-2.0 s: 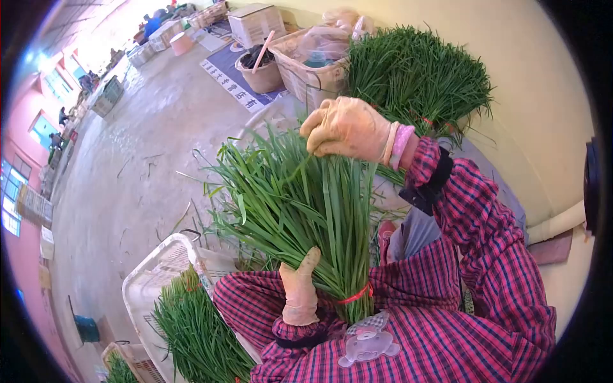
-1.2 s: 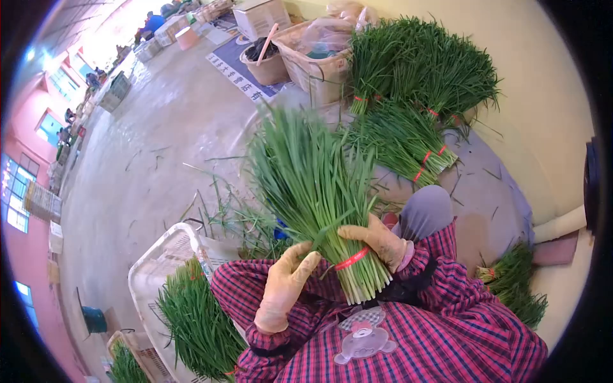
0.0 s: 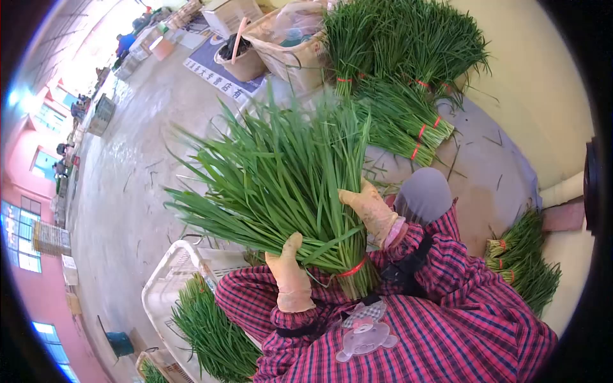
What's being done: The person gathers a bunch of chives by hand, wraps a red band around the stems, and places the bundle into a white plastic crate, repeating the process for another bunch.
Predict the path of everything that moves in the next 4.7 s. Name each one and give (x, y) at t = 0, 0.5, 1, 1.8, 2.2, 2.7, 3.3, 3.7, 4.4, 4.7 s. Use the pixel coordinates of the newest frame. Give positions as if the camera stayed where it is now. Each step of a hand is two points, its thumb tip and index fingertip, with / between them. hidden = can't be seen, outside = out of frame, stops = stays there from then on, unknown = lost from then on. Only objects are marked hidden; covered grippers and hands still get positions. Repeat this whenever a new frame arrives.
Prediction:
bunch of green chives with red band: (302, 196) (308, 195) (304, 197) (298, 200) (294, 206) (305, 200) (341, 187) (298, 192) (303, 187) (298, 186)
left hand: (297, 236)/(283, 221) (304, 226)/(295, 214) (300, 231)/(291, 216) (294, 231)/(286, 220) (299, 230)/(288, 221) (305, 231)/(294, 219) (265, 255)/(262, 237) (288, 226)/(292, 218) (289, 237)/(277, 225) (298, 233)/(285, 219)
right hand: (334, 193)/(337, 178) (326, 204)/(324, 189) (323, 203)/(328, 175) (337, 186)/(336, 190) (333, 195)/(344, 162) (334, 192)/(341, 174) (362, 162)/(351, 166) (345, 172)/(325, 179) (340, 191)/(332, 180) (332, 205)/(325, 191)

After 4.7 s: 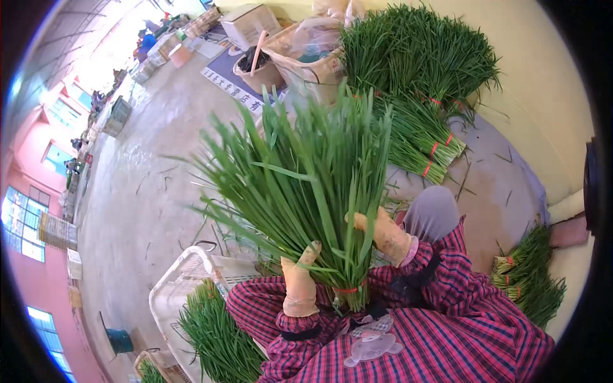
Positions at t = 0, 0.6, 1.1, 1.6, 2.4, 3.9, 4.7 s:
bunch of green chives with red band: (316, 201) (312, 205) (271, 225) (323, 236) (306, 234) (163, 362) (223, 364)
left hand: (314, 245)/(302, 232) (294, 232)/(287, 221) (236, 225)/(253, 214) (326, 285)/(320, 246) (324, 255)/(307, 230) (260, 379)/(253, 376) (261, 376)/(261, 382)
right hand: (347, 220)/(341, 207) (347, 209)/(344, 197) (333, 277)/(323, 257) (356, 266)/(345, 271) (330, 261)/(306, 205) (163, 349)/(144, 355) (229, 374)/outside

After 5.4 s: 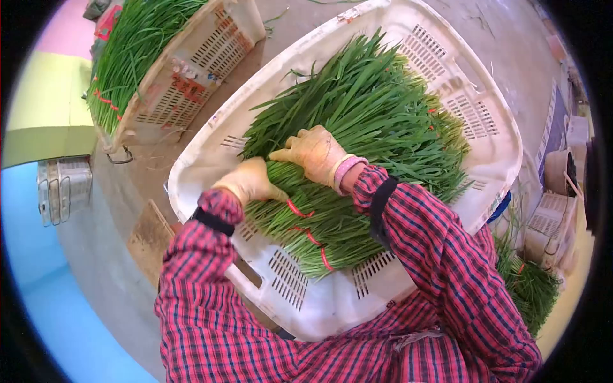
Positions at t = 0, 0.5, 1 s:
bunch of green chives with red band: (343, 156) (358, 170) (360, 166)
left hand: (284, 199)/(272, 175) (282, 199)/(280, 181) (293, 213)/(270, 189)
right hand: (303, 163)/(273, 153) (333, 188)/(309, 147) (329, 185)/(308, 142)

